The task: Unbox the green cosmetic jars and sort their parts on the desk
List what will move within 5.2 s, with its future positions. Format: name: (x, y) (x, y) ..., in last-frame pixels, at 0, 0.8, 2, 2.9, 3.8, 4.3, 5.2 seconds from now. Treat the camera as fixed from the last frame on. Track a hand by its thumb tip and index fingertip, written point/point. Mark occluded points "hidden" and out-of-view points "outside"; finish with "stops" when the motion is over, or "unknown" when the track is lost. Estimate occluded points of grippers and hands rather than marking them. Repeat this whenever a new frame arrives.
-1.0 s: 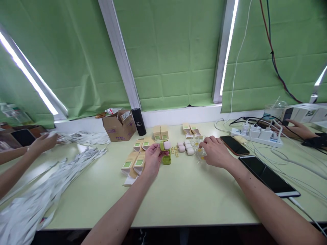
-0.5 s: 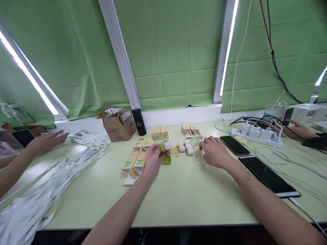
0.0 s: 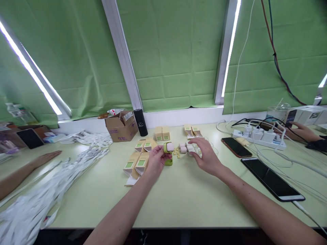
green square jar lid: (166, 148) (173, 154) (174, 154) hidden (177, 152) stops
pale pink inner jar cup: (170, 147) (179, 154) (180, 154) (178, 153) (183, 152) (181, 154) (180, 154)
left hand: (168, 148)/(165, 149) (173, 150)/(172, 148) (178, 156)/(179, 149) (174, 155)/(179, 150) (179, 156)/(177, 149) (175, 151)/(176, 150) (178, 155)/(178, 149)
right hand: (192, 151)/(189, 145) (177, 159)/(176, 151) (181, 157)/(176, 150) (181, 155)/(176, 150) (184, 149)/(180, 149) (182, 156)/(178, 150) (183, 156)/(177, 151)

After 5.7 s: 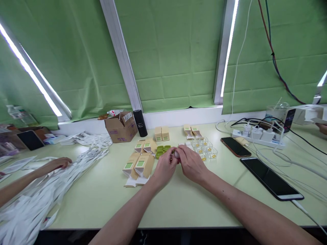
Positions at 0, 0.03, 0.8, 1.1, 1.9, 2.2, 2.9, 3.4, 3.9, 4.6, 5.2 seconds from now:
green square jar lid: (174, 153) (174, 153) (175, 153) (174, 151) (170, 147) (165, 142) (167, 137) (170, 141) (178, 145) (182, 151) (184, 149)
pale pink inner jar cup: (177, 154) (177, 154) (181, 151) (189, 142) (187, 147) (188, 145) (183, 154) (184, 155) (184, 155) hidden hidden
left hand: (175, 156)/(180, 151) (175, 156)/(180, 151) (180, 156)/(177, 150) (174, 154)/(172, 148) (170, 150)/(166, 143) (167, 145)/(163, 139) (170, 140)/(164, 135) (172, 144)/(168, 139) (180, 150)/(173, 143) (180, 153)/(183, 154) (179, 152)/(179, 150)
right hand: (179, 156)/(174, 151) (179, 156)/(174, 151) (180, 153)/(179, 149) (193, 140)/(189, 141) (183, 149)/(184, 141) (187, 149)/(187, 142) (188, 158)/(183, 156) (192, 153)/(186, 148) (181, 158)/(184, 142) (183, 157)/(184, 147) (183, 155)/(183, 145)

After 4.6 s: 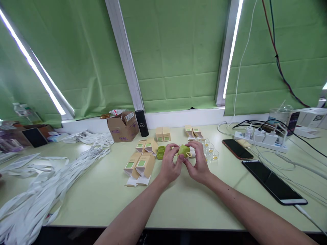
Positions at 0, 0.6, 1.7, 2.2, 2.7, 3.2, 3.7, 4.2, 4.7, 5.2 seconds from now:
green square jar lid: (184, 151) (186, 150) (185, 153) (185, 148) (182, 150) (183, 153) (183, 153) (182, 151) (178, 147) (166, 139)
left hand: (182, 154)/(184, 155) (181, 153)/(181, 150) (182, 153)/(180, 154) (181, 152)/(179, 144) (184, 154)/(182, 145) (185, 157)/(186, 148) (186, 157)/(185, 148) (185, 155)/(184, 146) (179, 151)/(178, 143) (167, 142)/(166, 140)
right hand: (184, 158)/(186, 147) (185, 156)/(185, 146) (184, 157)/(182, 148) (184, 152)/(181, 142) (187, 154)/(184, 145) (188, 153)/(181, 153) (188, 151)/(184, 152) (188, 151)/(186, 153) (188, 153)/(186, 154) (182, 156)/(180, 159)

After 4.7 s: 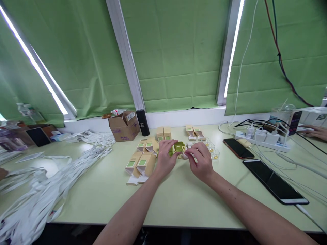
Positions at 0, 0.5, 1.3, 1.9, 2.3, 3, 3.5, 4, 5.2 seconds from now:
green square jar lid: (179, 146) (167, 139) (167, 138) (167, 137) (159, 148) (162, 162) (162, 161) (162, 161) hidden
small gold lid handle: (185, 152) (179, 156) stops
left hand: (180, 151)/(179, 142) (168, 141)/(167, 139) unknown
right hand: (189, 152)/(186, 154) (183, 155)/(181, 159) (184, 156)/(181, 159) (183, 169)/(182, 172) (182, 169)/(181, 172) (182, 170)/(180, 172) (179, 173)/(172, 166) (180, 172)/(175, 171) (176, 138)/(172, 132)

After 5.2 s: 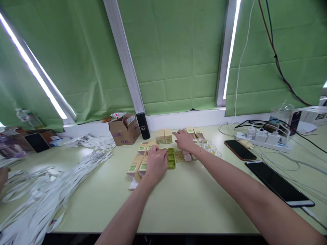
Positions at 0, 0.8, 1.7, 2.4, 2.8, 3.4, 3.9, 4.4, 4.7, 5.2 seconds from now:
tan carton with green label: (169, 138) (169, 138) (187, 167) (189, 167) (187, 167) (182, 159) (182, 159) (186, 160) (185, 161) (183, 159)
left hand: (166, 154)/(169, 154) (166, 153)/(170, 154) (180, 170)/(184, 153) (178, 166)/(180, 152) (186, 174)/(181, 159) (182, 164)/(179, 153) (179, 162)/(181, 157) (182, 165)/(185, 158) (184, 166)/(184, 157) (183, 164)/(181, 155)
right hand: (177, 141)/(173, 135) (172, 138)/(171, 135) (191, 170)/(190, 158) (200, 162)/(196, 155) (200, 162)/(195, 156) (196, 152)/(194, 145) (189, 165)/(186, 150) (190, 165)/(186, 149) (193, 160)/(188, 148) (200, 151)/(199, 142)

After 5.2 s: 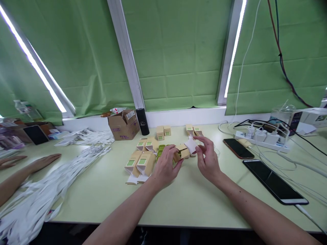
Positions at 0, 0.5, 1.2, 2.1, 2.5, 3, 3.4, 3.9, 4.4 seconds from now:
tan carton with green label: (180, 152) (179, 153) (177, 152) (178, 152) (177, 151) (168, 142) (166, 141) (168, 144) (178, 151)
clear cosmetic jar with green lid: hidden (180, 153) (179, 151) (185, 153) (187, 150) (189, 156) (184, 171) stops
left hand: (180, 160)/(179, 151) (181, 160)/(178, 143) (177, 158)/(177, 142) (179, 158)/(184, 145) (178, 157)/(180, 144) (170, 150)/(163, 136) (164, 144)/(158, 136) (164, 145)/(166, 140) (172, 149)/(174, 141)
right hand: (198, 148)/(197, 138) (201, 151)/(194, 143) (190, 156)/(187, 152) (188, 152)/(188, 155) (194, 147)/(194, 150) (193, 148)/(195, 151) (186, 164)/(186, 166) (184, 166)/(183, 165) (183, 156)/(180, 153)

